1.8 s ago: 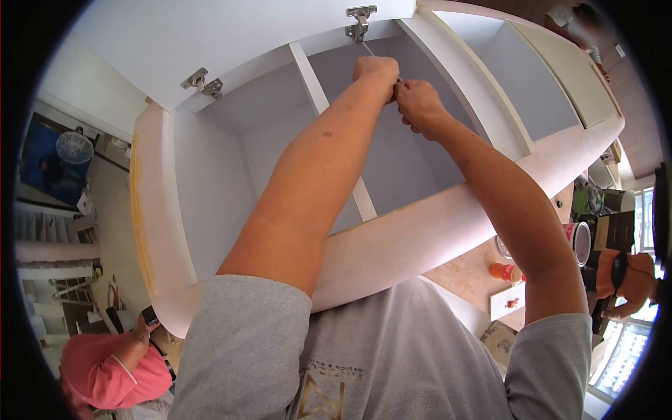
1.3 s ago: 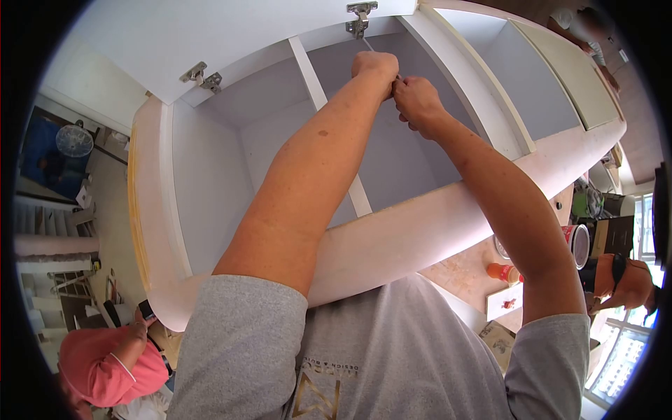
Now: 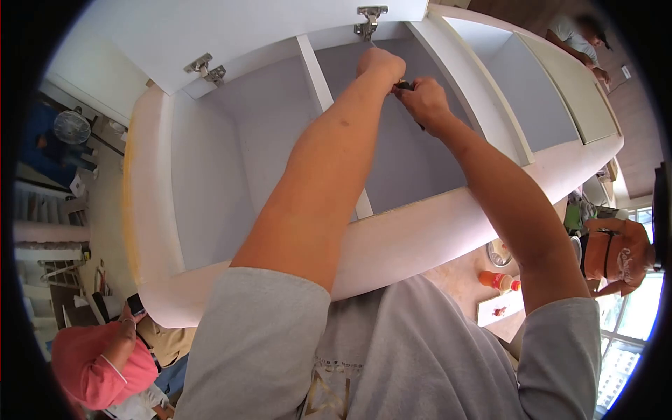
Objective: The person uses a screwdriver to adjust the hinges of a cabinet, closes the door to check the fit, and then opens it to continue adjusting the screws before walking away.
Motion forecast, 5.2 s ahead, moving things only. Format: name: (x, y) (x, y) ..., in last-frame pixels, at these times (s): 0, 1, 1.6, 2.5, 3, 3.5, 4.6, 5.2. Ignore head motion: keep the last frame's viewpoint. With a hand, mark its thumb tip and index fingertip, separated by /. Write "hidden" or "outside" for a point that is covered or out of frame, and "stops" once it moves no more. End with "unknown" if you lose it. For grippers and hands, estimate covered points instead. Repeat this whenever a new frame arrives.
black and orange screwdriver: (398, 82) (398, 84) (497, 85) (570, 154) (591, 166) (573, 167) (533, 123) (506, 106)
large cream cabinet door: (231, 21) (231, 21) outside outside (348, 78) (344, 98) (321, 118) (321, 118)
right hand: (405, 93)/(410, 98) (397, 116)/(406, 112) (485, 129)/(488, 131) (538, 163)/(537, 159) (569, 178)/(562, 163) (549, 179)/(546, 171) (525, 156)/(531, 158) (502, 126)/(511, 122)

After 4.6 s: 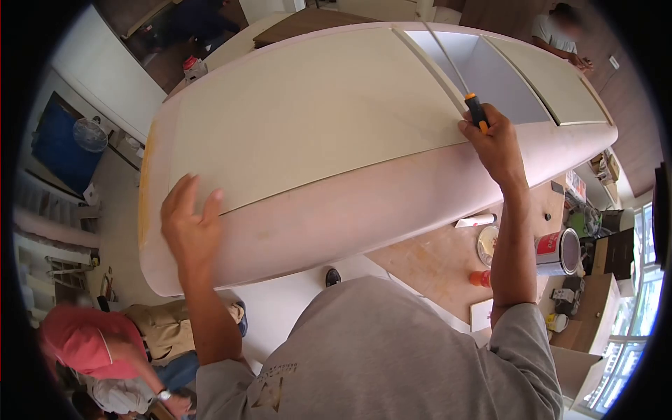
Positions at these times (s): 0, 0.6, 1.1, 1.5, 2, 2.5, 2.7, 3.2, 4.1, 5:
black and orange screwdriver: (468, 93) (454, 92) (456, 93) (445, 90) (442, 90) (439, 88) (444, 82) (435, 82) (290, 111) (277, 115)
left hand: (212, 192)/(195, 181) (167, 244)/(150, 237) (178, 228)/(147, 212) (165, 127)/(159, 122) (206, 79)/(194, 71) (213, 85)/(201, 77) (214, 86)/(201, 78) (214, 86)/(199, 78) (190, 91)/(189, 90) (190, 91)/(188, 87)
right hand: (466, 124)/(476, 127) (451, 109)/(462, 106) (455, 109)/(463, 103) (448, 109)/(456, 106) (444, 109)/(452, 106) (440, 108)/(451, 105) (445, 108)/(457, 106) (441, 106)/(452, 101) (293, 136)/(299, 132) (282, 136)/(293, 137)

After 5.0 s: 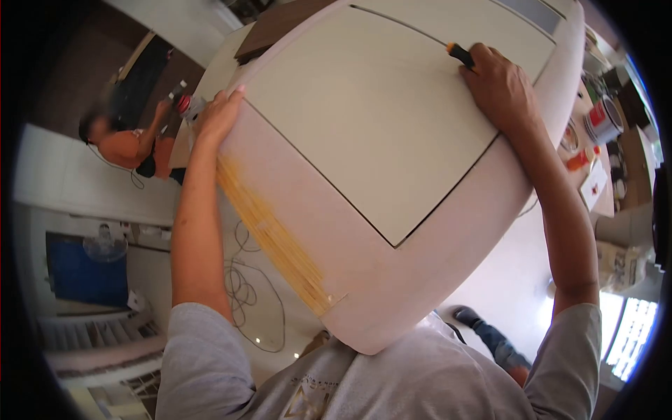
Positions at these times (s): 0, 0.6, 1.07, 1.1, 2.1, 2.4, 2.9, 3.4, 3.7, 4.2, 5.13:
black and orange screwdriver: (448, 46) (470, 54) (481, 55) (482, 55) (490, 58) (490, 58) (473, 49) (461, 49) (467, 43) (504, 2) (510, 8)
left hand: (241, 87)/(224, 94) (227, 132)/(212, 106) (215, 133)/(212, 108) (214, 133)/(213, 108) (213, 135)/(215, 112) (219, 135)/(216, 110) (226, 128)/(221, 107) (273, 114)/(253, 85) (273, 112)/(254, 86) (267, 122)/(246, 100) (294, 174)/(249, 155)
right hand: (468, 65)/(482, 63) (474, 76)/(489, 76) (479, 76)/(495, 83) (479, 76)/(495, 83) (483, 78)/(503, 92) (484, 78)/(504, 90) (479, 71)/(499, 78) (477, 73)/(490, 73) (478, 64)/(494, 64) (509, 15)/(519, 16) (515, 18)/(526, 21)

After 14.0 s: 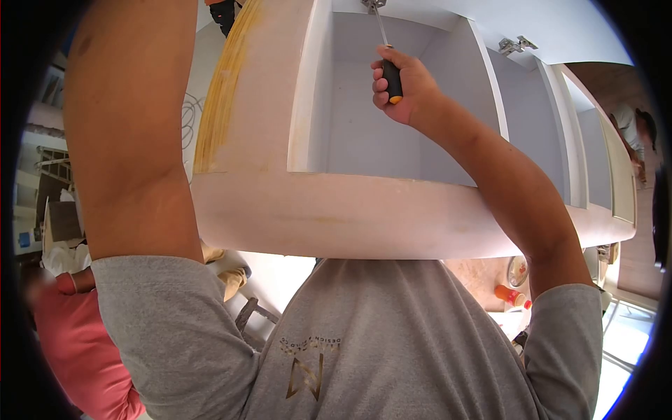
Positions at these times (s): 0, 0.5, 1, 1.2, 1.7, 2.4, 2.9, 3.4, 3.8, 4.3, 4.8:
black and orange screwdriver: hidden hidden (443, 103) (572, 253) (617, 217) (596, 199) (590, 196) (583, 173) (576, 169) (500, 104) (490, 106)
large cream cabinet door: hidden hidden (521, 7) (534, 4) (468, 66) (450, 93) stops

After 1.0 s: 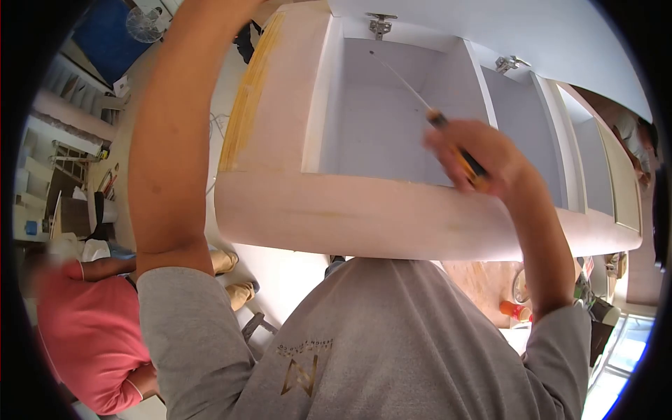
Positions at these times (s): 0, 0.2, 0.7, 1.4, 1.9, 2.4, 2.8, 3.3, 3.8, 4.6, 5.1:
black and orange screwdriver: (432, 112) (564, 243) (617, 217) (594, 202) (586, 198) (578, 177) (571, 173) (489, 115) (479, 116) (488, 137) (490, 141)
large cream cabinet door: (504, 23) (514, 18) (463, 84) (447, 110) stops
right hand: (433, 137)/(446, 152) (559, 273)/(558, 268) (616, 210)/(613, 203) (584, 207)/(586, 199) (576, 207)/(584, 190) (574, 186)/(578, 190) (566, 179)/(570, 181) (486, 130)/(496, 135) (483, 129)/(492, 134) (483, 141)/(496, 142) (489, 148)/(500, 147)

